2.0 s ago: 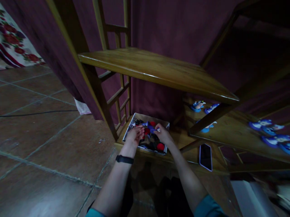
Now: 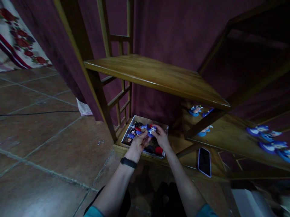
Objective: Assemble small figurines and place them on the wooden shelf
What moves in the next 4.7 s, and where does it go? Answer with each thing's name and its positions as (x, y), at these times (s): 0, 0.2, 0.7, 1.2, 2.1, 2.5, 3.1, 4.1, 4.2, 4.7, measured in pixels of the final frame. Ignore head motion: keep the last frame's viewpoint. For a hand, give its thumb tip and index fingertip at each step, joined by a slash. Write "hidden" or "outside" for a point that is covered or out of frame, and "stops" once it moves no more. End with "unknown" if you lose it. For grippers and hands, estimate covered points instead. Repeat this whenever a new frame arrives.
small white and purple duck figurine: (153, 130) (153, 130) (151, 131) (151, 134) (151, 130) (152, 130) (151, 134) (169, 190) (168, 189) (166, 188)
round purple figurine base: (150, 133) (150, 134) (148, 134) (149, 138) (150, 135) (151, 135) (151, 139) (169, 198) (168, 197) (164, 193)
left hand: (148, 132)/(147, 132) (147, 132)/(147, 132) (146, 134)/(145, 134) (147, 135)/(147, 135) (149, 132)/(148, 131) (150, 134)/(149, 132) (150, 138)/(149, 136) (170, 196)/(164, 194) (170, 195)/(164, 193) (170, 202)/(166, 187)
right hand: (153, 133)/(152, 126) (152, 133)/(152, 126) (151, 135)/(150, 129) (152, 137)/(150, 130) (152, 133)/(151, 133) (153, 133)/(152, 134) (155, 137)/(153, 136) (172, 193)/(170, 188) (172, 193)/(170, 188) (173, 199)/(167, 188)

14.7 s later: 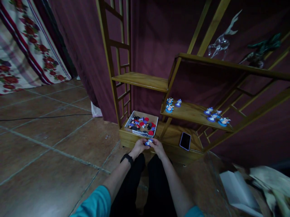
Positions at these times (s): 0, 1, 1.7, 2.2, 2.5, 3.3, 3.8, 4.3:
left hand: (150, 149)/(148, 142) (149, 145)/(147, 141) (150, 143)/(148, 140) stops

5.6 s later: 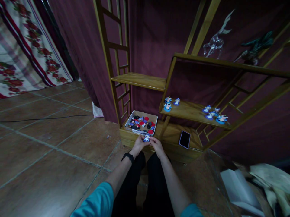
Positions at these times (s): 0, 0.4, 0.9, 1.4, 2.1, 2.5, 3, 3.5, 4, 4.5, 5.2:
small white and purple duck figurine: (147, 138) (148, 138) (149, 139) (150, 140) (151, 139) (151, 138) (153, 138) (159, 140) (196, 106) (190, 99) (187, 101)
round purple figurine base: (146, 141) (147, 141) (148, 142) (149, 143) (150, 142) (149, 141) (152, 141) (157, 143) (192, 109) (188, 103) (185, 103)
left hand: (150, 143)/(145, 139) (151, 144)/(147, 139) (151, 146)/(147, 140) (152, 146)/(151, 140) (152, 146)/(152, 140) (152, 145)/(150, 139) (154, 145)/(151, 141) (153, 144)/(153, 138) (141, 141)/(144, 138) stops
right hand: (150, 140)/(149, 138) (151, 140)/(150, 137) (151, 139)/(151, 135) (151, 140)/(151, 136) (151, 141)/(151, 137) (152, 141)/(152, 135) (153, 140)/(153, 135) (159, 141)/(159, 138) (194, 108)/(195, 105) (188, 101)/(189, 98) (186, 103)/(186, 100)

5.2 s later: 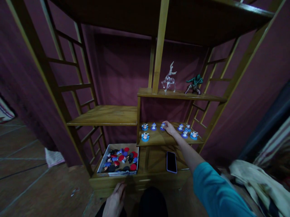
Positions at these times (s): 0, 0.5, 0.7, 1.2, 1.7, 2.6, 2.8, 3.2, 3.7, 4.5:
left hand: (123, 193)/(127, 185) (121, 192)/(126, 184) (121, 193)/(126, 184) (121, 193)/(126, 186) (122, 193)/(126, 187) (123, 191)/(126, 188) (123, 192)/(126, 188) (120, 195)/(123, 191) (116, 203)/(120, 200) (109, 161)/(107, 158)
right hand: (163, 127)/(163, 124) (162, 129)/(162, 124) (162, 130)/(162, 124) (162, 130)/(162, 124) (161, 130)/(163, 123) (164, 132)/(166, 124) (169, 133)/(169, 128) (144, 179)/(140, 179) (141, 189)/(139, 189) (125, 162)/(122, 161)

